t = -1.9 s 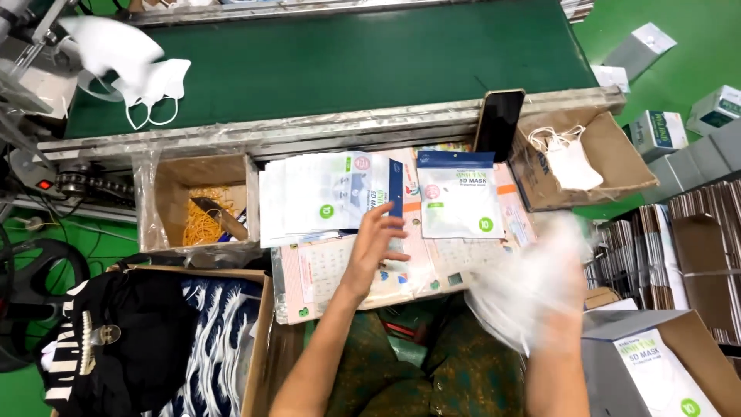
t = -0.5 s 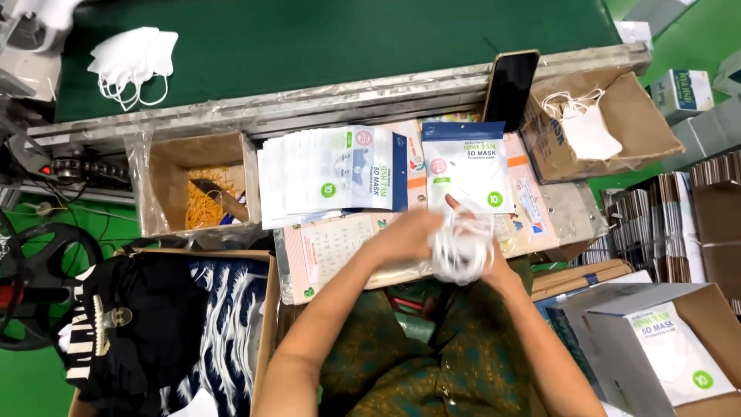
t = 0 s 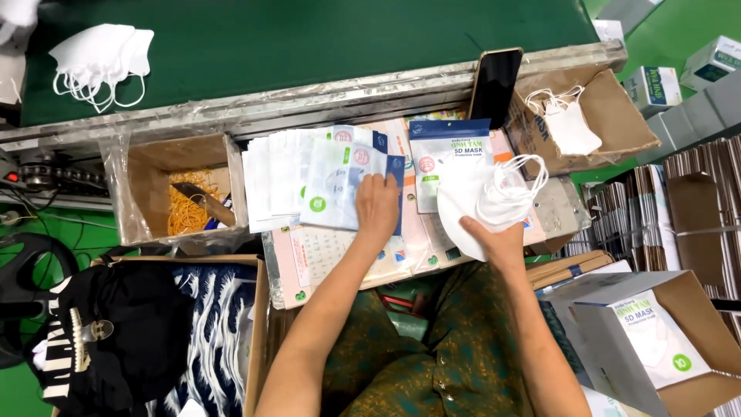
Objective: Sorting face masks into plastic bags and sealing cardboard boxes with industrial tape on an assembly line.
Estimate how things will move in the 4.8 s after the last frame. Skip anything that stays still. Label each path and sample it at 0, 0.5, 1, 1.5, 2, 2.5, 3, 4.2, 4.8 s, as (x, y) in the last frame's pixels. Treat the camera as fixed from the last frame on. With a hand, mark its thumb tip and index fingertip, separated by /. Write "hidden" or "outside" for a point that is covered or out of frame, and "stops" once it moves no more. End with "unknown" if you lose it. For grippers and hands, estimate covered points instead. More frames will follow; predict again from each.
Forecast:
stack of white masks: (486, 206) (466, 188) (481, 214) hidden hidden hidden hidden hidden hidden
plastic mask bag with blue top: (351, 189) (415, 205) (469, 245) (482, 241) (474, 227) (433, 167) (450, 156) stops
white printed cardboard box: (643, 342) (643, 342) (643, 342) (643, 342) (643, 342) (650, 353) (599, 358) (622, 349) (599, 364)
orange tape dispenser: hidden hidden outside outside outside outside outside outside (706, 416)
left hand: (396, 189)/(391, 179) (395, 194)/(395, 174) (457, 227)/(464, 181) (484, 232)/(488, 217) (472, 187)/(459, 189) (473, 174)/(470, 146) (597, 380)/(597, 342) (643, 335)/(638, 290) (665, 351)/(681, 337)
right hand: (463, 221)/(480, 195) (435, 212)/(442, 199) (491, 249)/(491, 237) (502, 249)/(499, 242) (510, 220)/(532, 207) (644, 341)/(673, 335) (649, 367)/(624, 356) (633, 416)/outside outside

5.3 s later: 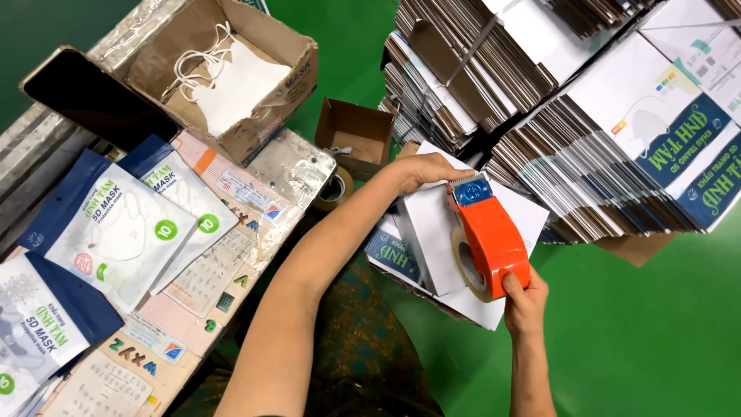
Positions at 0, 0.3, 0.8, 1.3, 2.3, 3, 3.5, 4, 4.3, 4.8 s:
white printed cardboard box: (446, 237) (445, 237) (441, 235) (446, 234) (463, 225) (432, 185) (414, 105) outside stops
orange tape dispenser: (489, 237) (485, 237) (474, 243) (468, 240) (521, 372) (497, 327) (500, 295) (574, 313) (575, 306) (555, 254)
white printed cardboard box: (457, 288) (457, 288) (457, 288) (457, 288) (457, 288) (457, 288) (457, 288) (460, 222) (470, 227) (498, 181)
left hand: (472, 172)/(462, 190) (466, 179)/(463, 181) (434, 154)/(421, 151) (434, 188)/(412, 171) (447, 212)/(446, 181) (417, 229)/(454, 196) outside (412, 278)/(443, 234) (419, 276)/(446, 242) (462, 163)/(450, 164)
right hand: (511, 275)/(506, 256) (510, 273)/(507, 253) (503, 261)/(501, 249) (499, 255)/(499, 245) (538, 393)/(538, 378) (480, 334)/(491, 322) (478, 320)/(501, 304) (532, 334)/(555, 325) (528, 325)/(549, 314) (484, 261)/(513, 250)

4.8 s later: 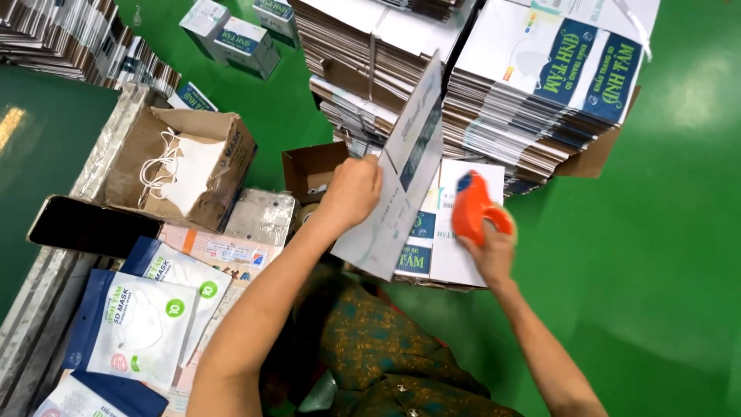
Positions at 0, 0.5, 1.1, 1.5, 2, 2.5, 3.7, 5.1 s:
orange tape dispenser: (478, 212) (458, 231) (458, 231) (458, 231) (458, 231) (458, 231) (394, 212) (371, 219)
white printed cardboard box: (399, 174) (424, 207) (434, 218) (387, 212) (392, 209) (394, 218) (386, 239) (393, 240)
left hand: (381, 168)/(373, 172) (441, 151)/(412, 115) (396, 163)/(394, 116) (389, 223)/(384, 173) (387, 216)/(339, 157) (373, 190)/(352, 156) (371, 187)/(369, 170) (354, 208)/(358, 197)
right hand: (459, 239)/(480, 218) (419, 240)/(443, 186) (475, 235)/(495, 195) (441, 174)/(442, 153) (400, 206)/(384, 184) (410, 234)/(415, 210) (465, 200)/(450, 191) (394, 191)/(404, 195)

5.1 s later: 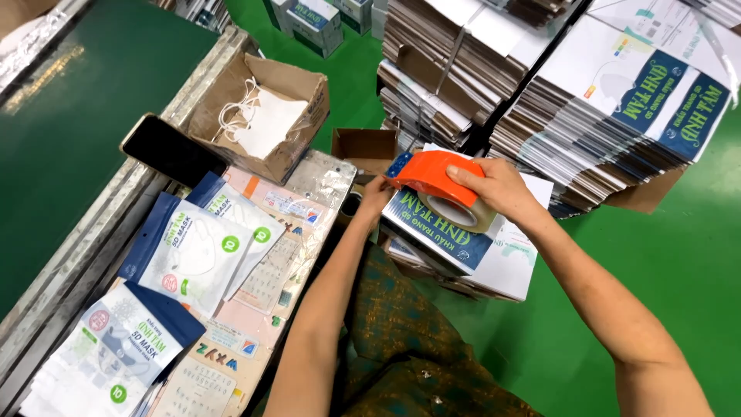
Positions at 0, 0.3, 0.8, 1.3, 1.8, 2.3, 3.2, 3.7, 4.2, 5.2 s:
plastic mask bag with blue top: (188, 255) (188, 255) (188, 255) (188, 255) (188, 255) (188, 255) (188, 255) (188, 255) (188, 255) (243, 257)
orange tape dispenser: (440, 185) (446, 184) (574, 299) (522, 231) (522, 232) (521, 207) (532, 200) hidden hidden hidden
white printed cardboard box: (440, 220) (436, 218) (443, 202) (453, 196) (456, 195) (458, 189) (454, 184) hidden hidden (441, 195)
stack of white masks: hidden hidden hidden hidden hidden hidden hidden outside outside (279, 229)
left hand: (394, 190)/(399, 180) (397, 195)/(390, 173) (395, 196)/(391, 171) (430, 242)/(453, 184) (418, 233)/(456, 183) (419, 230)/(455, 176) (393, 247)/(388, 228) outside outside (248, 292)/(230, 261)
right hand: (452, 172)/(457, 180) (452, 176)/(460, 187) (597, 309)/(598, 309) (513, 227)/(542, 233) (504, 234)/(529, 240) (502, 196)/(512, 182) (458, 205)/(461, 190) unknown

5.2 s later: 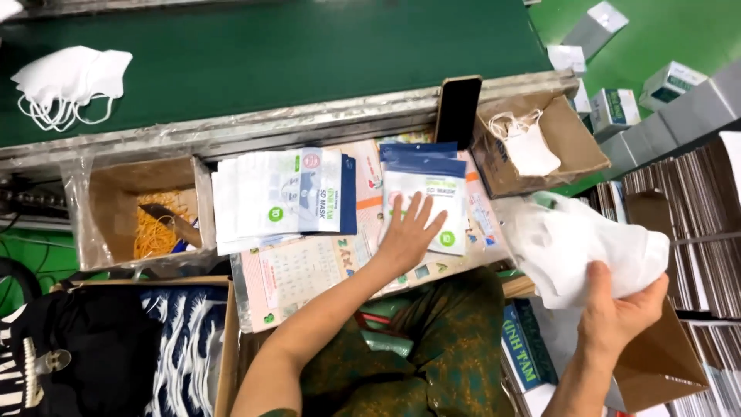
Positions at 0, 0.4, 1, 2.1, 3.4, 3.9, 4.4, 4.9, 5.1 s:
plastic mask bag with blue top: (425, 206) (430, 176) stops
stack of white masks: (585, 249) (651, 331) (373, 237) (432, 217) (402, 232) (441, 230) hidden hidden hidden
plastic mask bag with blue top: (307, 191) (307, 191) (307, 191) (314, 194) (377, 223) (410, 256) (423, 260) (424, 274) (424, 273)
left hand: (421, 233)/(441, 205) (455, 219)/(449, 172) (380, 261)/(378, 241) (357, 207)/(348, 201) (399, 238)/(397, 201) (426, 255)/(422, 223) (428, 254)/(427, 236) (435, 256)/(433, 247) (436, 257)/(432, 248)
right hand: (593, 257)/(624, 252) (551, 235)/(582, 219) (406, 250)/(449, 198) (420, 234)/(435, 210) (415, 246)/(411, 236) (444, 255)/(444, 247) (446, 260)/(434, 248) (446, 264)/(458, 257) (449, 262)/(454, 255)

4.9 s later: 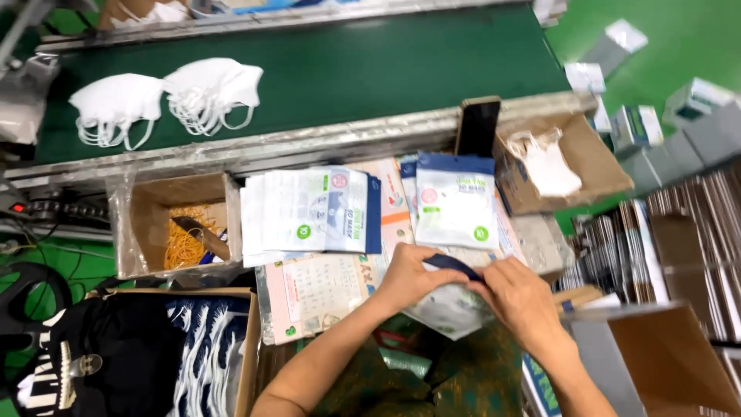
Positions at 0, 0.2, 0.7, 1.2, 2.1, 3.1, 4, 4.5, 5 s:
plastic mask bag with blue top: (449, 295) (447, 295) (448, 295) (457, 204) (444, 195) stops
stack of white masks: (213, 88) (213, 88) (213, 88) (213, 88) (418, 210) (403, 263) (378, 283) (396, 281) (382, 269)
single white mask: hidden hidden hidden hidden (542, 164) (542, 164) (544, 166) (556, 141) (402, 263)
left hand: (462, 277)/(460, 268) (463, 279)/(459, 269) (464, 276)/(463, 262) (412, 144)/(385, 90) (392, 208)/(403, 191) (386, 285)/(387, 257) (372, 287)/(368, 265) (386, 284)/(386, 261) (389, 281)/(383, 255)
right hand: (473, 285)/(484, 279) (475, 284)/(480, 277) (477, 277)/(484, 270) (457, 228)/(479, 194) (449, 203)/(464, 147) (434, 278)/(479, 228) (538, 197)/(563, 180) (567, 159)/(576, 151) (408, 279)/(411, 258)

